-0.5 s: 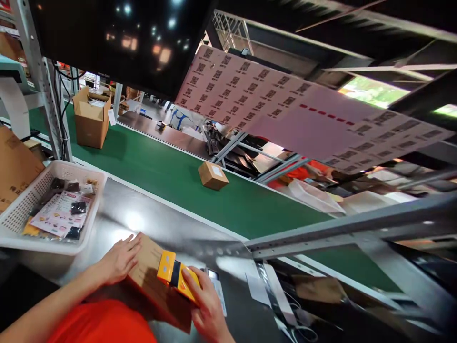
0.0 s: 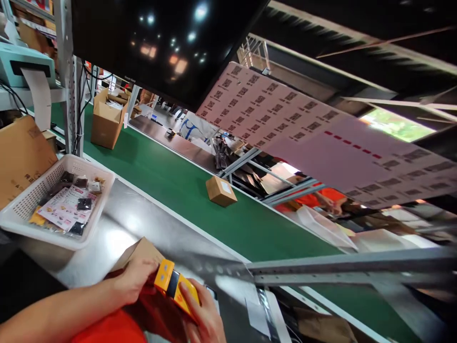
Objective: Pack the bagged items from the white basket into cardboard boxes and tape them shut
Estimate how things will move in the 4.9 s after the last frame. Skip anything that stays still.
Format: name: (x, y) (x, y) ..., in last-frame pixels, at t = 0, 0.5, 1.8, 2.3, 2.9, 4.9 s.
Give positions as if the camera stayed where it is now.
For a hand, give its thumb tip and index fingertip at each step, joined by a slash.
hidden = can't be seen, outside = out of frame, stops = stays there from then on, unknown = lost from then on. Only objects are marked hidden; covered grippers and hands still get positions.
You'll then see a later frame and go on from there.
small printed cardboard box: (150, 284) (150, 284) (143, 287) (150, 289) (153, 297) (137, 243)
yellow tape dispenser: (176, 287) (170, 295) (169, 291) (180, 299) outside hidden
left hand: (162, 262)/(161, 271) (126, 225)/(126, 231) (128, 247)/(123, 250) (148, 234)/(131, 245) (146, 237)/(129, 250) (125, 244)/(125, 239)
right hand: (192, 312)/(182, 283) (188, 329)/(171, 289) (175, 316)/(159, 279) (171, 323)/(161, 286) outside unknown

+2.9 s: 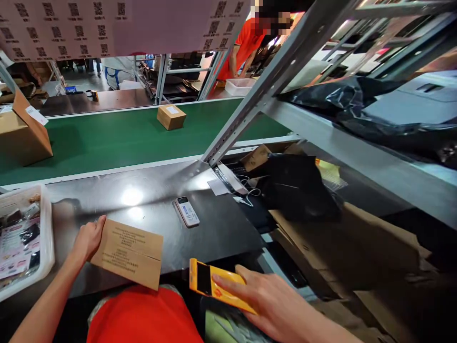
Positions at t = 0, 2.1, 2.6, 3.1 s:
small printed cardboard box: (129, 253) (99, 228) (86, 233) (86, 233)
pink and white printed packet: (16, 250) (16, 250) (31, 257) outside
left hand: (104, 217)/(101, 237) (91, 237)/(95, 231) (21, 246)/(18, 242) outside

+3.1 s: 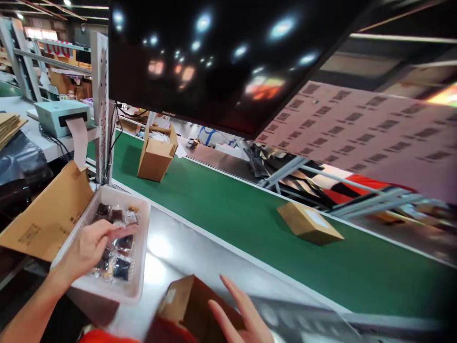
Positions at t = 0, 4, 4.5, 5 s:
small printed cardboard box: (194, 310) outside (193, 335) outside
small bagged brown item: (130, 217) (130, 217) (144, 229) (165, 245)
left hand: (106, 234)/(116, 234) (198, 313)/(197, 307) unknown

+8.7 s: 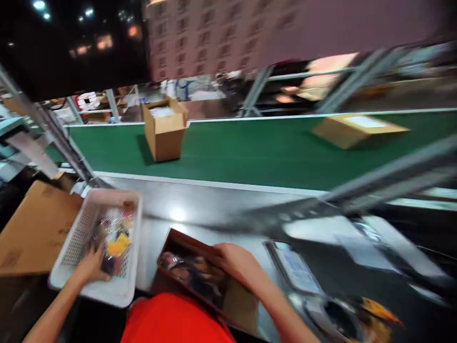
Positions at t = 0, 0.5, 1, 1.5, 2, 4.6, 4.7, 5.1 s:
small printed cardboard box: (200, 279) (193, 274) (192, 269) (192, 275) (195, 268) (198, 271) (196, 271) (198, 256)
bunch of bagged yellow and dark items: (116, 251) (111, 248) (118, 244) (123, 230) (184, 268) (226, 269) stops
left hand: (102, 281)/(100, 243) (111, 270)/(108, 231) (120, 254)/(119, 244) (131, 233)/(118, 227) (174, 247)/(177, 247) (172, 243)/(169, 230) (169, 243)/(166, 231) (191, 269)/(175, 239)
right hand: (217, 257)/(211, 257) (215, 254)/(207, 256) (213, 253)/(206, 254) (215, 256)/(209, 254) (214, 254)/(208, 256) (245, 279)/(251, 263) (241, 283)/(249, 268) (210, 271)/(235, 255)

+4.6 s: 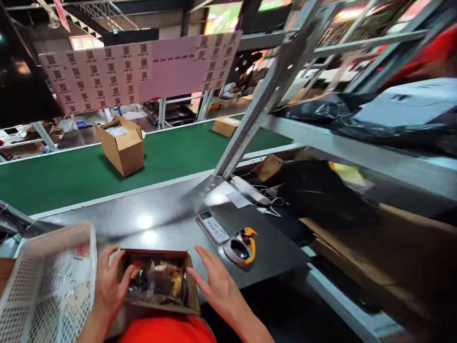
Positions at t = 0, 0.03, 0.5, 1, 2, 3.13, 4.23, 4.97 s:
small printed cardboard box: (157, 282) (155, 284) (154, 266) (153, 269) (154, 262) (153, 266) (151, 266) (162, 276)
left hand: (128, 266)/(124, 253) (126, 268)/(121, 256) (152, 283)/(134, 258) (157, 318)/(146, 298) (143, 301)/(147, 287) (137, 277)/(139, 253) (125, 259)/(112, 255) (123, 265)/(120, 258)
right hand: (189, 266)/(191, 247) (188, 271)/(191, 253) (166, 275)/(181, 247) (177, 303)/(168, 260) (175, 297)/(166, 260) (169, 278)/(165, 245) (168, 304)/(164, 258) unknown

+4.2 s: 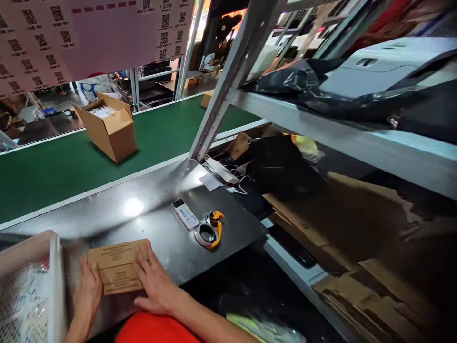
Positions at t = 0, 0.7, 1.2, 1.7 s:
small printed cardboard box: (119, 268) (132, 274) stops
yellow tape dispenser: (209, 231) hidden hidden (147, 242)
left hand: (92, 265)/(81, 261) (91, 272)/(90, 262) (94, 272)/(97, 263) (98, 275)/(95, 265)

